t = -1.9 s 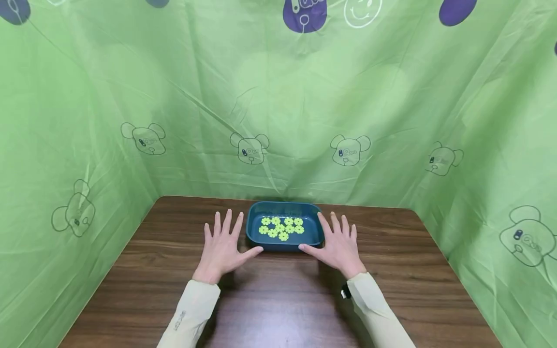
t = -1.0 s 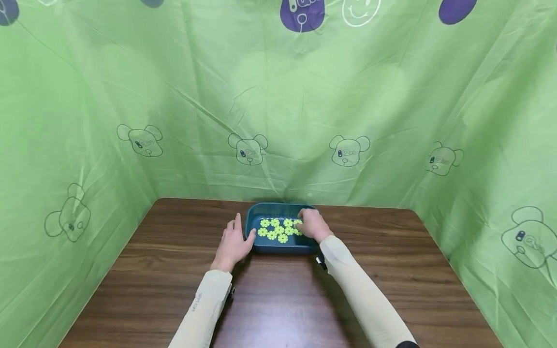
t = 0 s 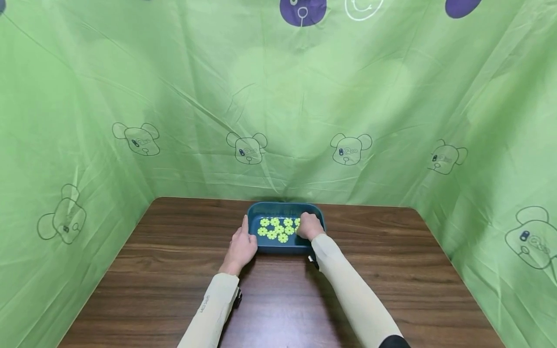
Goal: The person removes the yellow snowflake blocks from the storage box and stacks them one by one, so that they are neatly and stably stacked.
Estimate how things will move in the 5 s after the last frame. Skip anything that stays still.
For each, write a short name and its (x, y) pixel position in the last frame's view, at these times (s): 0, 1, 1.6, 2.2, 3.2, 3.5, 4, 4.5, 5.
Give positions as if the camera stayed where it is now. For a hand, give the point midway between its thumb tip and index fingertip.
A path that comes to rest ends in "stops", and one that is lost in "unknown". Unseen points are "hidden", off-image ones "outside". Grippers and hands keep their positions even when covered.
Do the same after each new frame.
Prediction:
yellow snowflake block: (297, 230) (319, 209) (342, 231) (343, 237) stops
right hand: (300, 231) (320, 210) (344, 231) (346, 238) (345, 239) (345, 239) (339, 218) (289, 222) (281, 239)

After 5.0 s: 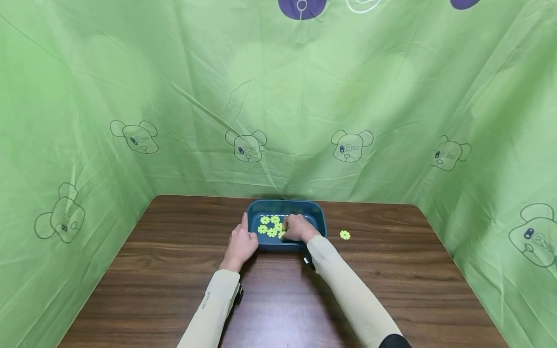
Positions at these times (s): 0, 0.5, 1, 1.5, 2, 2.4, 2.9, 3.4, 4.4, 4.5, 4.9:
yellow snowflake block: (281, 235) (281, 235) (285, 228) (327, 203) (346, 222) (345, 232) stops
right hand: (281, 238) (283, 239) (284, 229) (325, 202) (346, 220) (347, 231) (345, 233) (347, 233) (349, 233) (349, 233) (346, 229)

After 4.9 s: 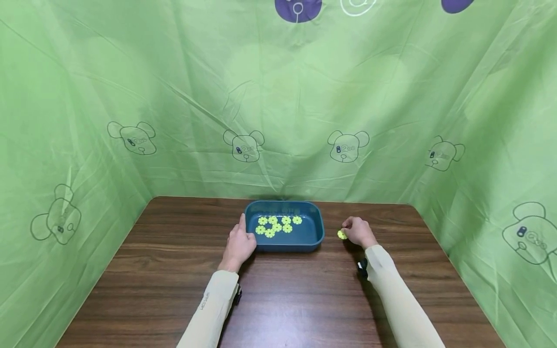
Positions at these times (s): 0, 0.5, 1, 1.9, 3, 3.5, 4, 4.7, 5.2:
yellow snowflake block: (287, 228) (287, 228) (287, 228) (286, 227) (301, 208) (342, 213) (344, 230) (342, 234) (342, 235)
right hand: (343, 229) (305, 205) (288, 220) (288, 232) (301, 206) (344, 211) (347, 228) (346, 234) (343, 235)

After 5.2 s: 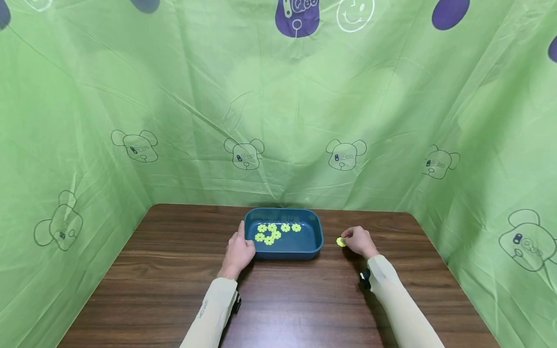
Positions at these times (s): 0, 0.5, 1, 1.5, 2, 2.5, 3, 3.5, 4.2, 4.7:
yellow snowflake block: (276, 234) (276, 234) (276, 234) (276, 234) (276, 234) (276, 234) (276, 234) (276, 234) (285, 224) (315, 212)
right hand: (343, 241) (343, 241) (343, 241) (324, 217) (286, 220) (274, 236) (275, 238) (276, 238) (285, 224) (316, 212)

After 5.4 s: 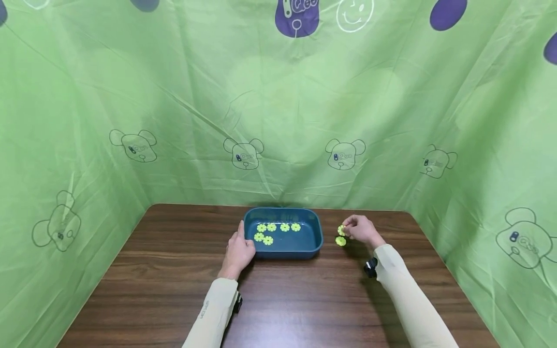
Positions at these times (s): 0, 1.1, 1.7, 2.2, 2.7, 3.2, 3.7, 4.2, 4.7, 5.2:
right hand: (343, 230) (342, 239) (342, 240) (342, 240) (341, 236) (321, 210) (279, 220) (265, 241) stops

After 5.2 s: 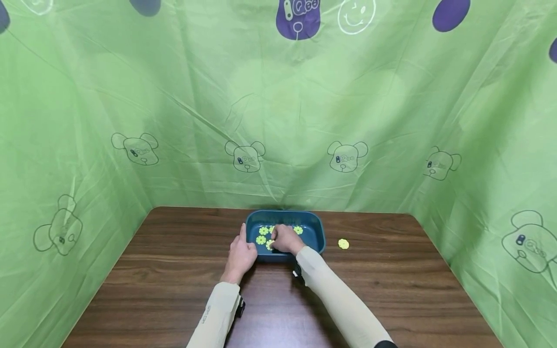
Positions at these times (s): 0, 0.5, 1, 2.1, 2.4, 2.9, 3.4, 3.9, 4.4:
yellow snowflake block: (270, 245) (282, 222) (327, 212) (344, 241) stops
right hand: (269, 244) (282, 221) (328, 212) (345, 240) (346, 241) (345, 242) (345, 242) (345, 240) (324, 214)

